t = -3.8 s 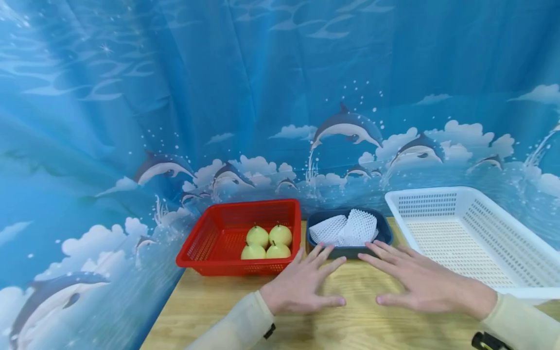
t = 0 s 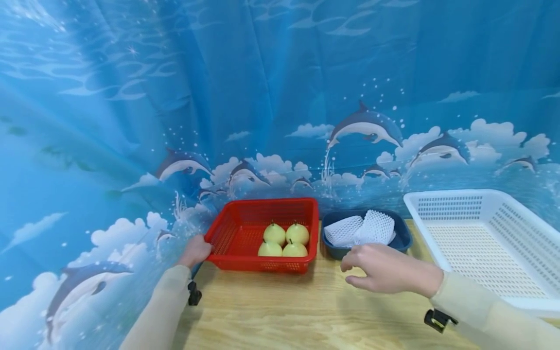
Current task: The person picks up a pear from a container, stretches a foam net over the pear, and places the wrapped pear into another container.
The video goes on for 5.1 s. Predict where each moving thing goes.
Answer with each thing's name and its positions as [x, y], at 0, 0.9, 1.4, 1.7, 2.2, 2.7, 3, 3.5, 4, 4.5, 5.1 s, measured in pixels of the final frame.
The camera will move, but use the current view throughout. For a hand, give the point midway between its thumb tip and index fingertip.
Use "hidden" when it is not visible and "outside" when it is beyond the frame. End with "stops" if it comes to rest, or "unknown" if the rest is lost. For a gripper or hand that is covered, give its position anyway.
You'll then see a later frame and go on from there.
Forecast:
yellow pear: [295, 251] [295, 251] [295, 251] [295, 251] [293, 251] [293, 251] [293, 251] [294, 243] [299, 235] [323, 249] [352, 283]
right hand: [343, 277] [289, 233] [283, 246] [283, 251] [292, 254] [292, 255] [291, 254] [288, 247] [291, 237] [317, 252] [347, 287]

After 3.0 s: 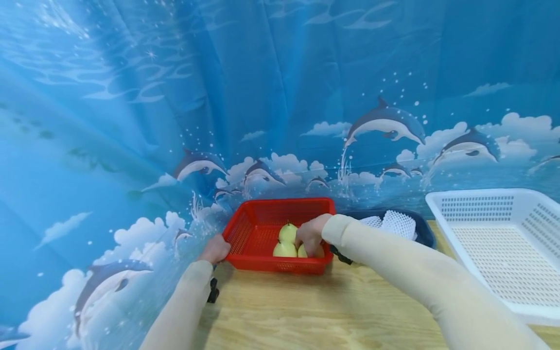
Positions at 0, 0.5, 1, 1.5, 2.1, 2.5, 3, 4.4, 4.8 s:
yellow pear: [310, 252] [311, 244] [316, 236] [341, 252] [372, 287] [389, 301] stops
left hand: [226, 250] [225, 251] [225, 251] [225, 251] [226, 250] [226, 250] [226, 250] [292, 234] [332, 251]
right hand: [307, 255] [304, 248] [308, 237] [334, 254] [366, 291] [385, 303] [383, 296] [384, 278] [383, 263]

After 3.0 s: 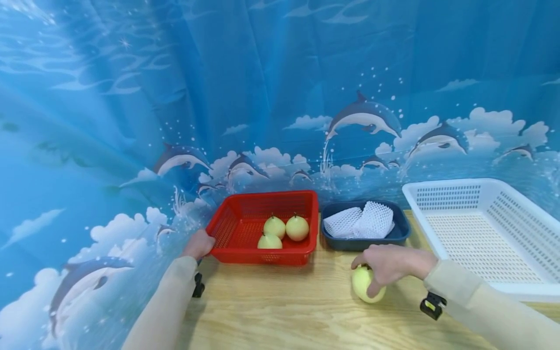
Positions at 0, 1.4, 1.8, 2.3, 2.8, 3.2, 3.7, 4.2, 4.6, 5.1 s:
left hand: [210, 245] [276, 227] [314, 242] [328, 251] [326, 254] [325, 256] [326, 257] [327, 258] [331, 257] [340, 256]
right hand: [362, 283] [363, 266] [362, 251] [366, 226] [370, 220] [372, 215] [377, 208] [379, 201] [375, 199] [374, 211]

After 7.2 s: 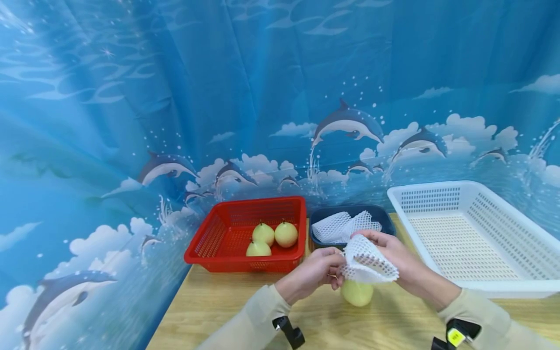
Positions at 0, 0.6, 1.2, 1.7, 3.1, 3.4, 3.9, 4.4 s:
yellow pear: [357, 292] [357, 292] [357, 292] [357, 292] [357, 290] [357, 288] [357, 289] [358, 280]
white foam net: [367, 261] [355, 256] [360, 262] [357, 272] [356, 284] [356, 282] [356, 284] [356, 274]
left hand: [346, 263] [344, 257] [342, 262] [338, 271] [340, 279] [354, 286] [350, 291] [353, 283]
right hand: [355, 240] [358, 236] [356, 248] [360, 258] [371, 274] [360, 280] [360, 287] [358, 282]

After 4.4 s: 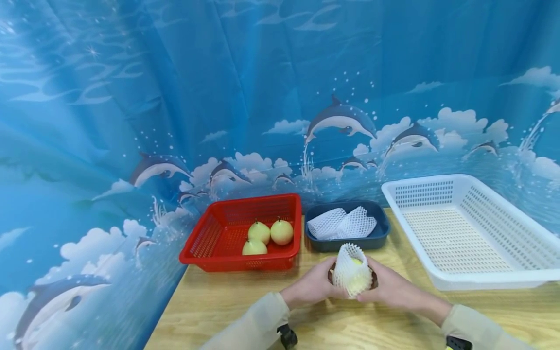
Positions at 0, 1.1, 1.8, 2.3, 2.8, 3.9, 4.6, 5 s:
left hand: [348, 279] [351, 276] [352, 270] [352, 266] [349, 269] [349, 265] [357, 270] [354, 268]
right hand: [354, 277] [355, 269] [355, 264] [355, 263] [359, 262] [360, 261] [357, 264] [361, 261]

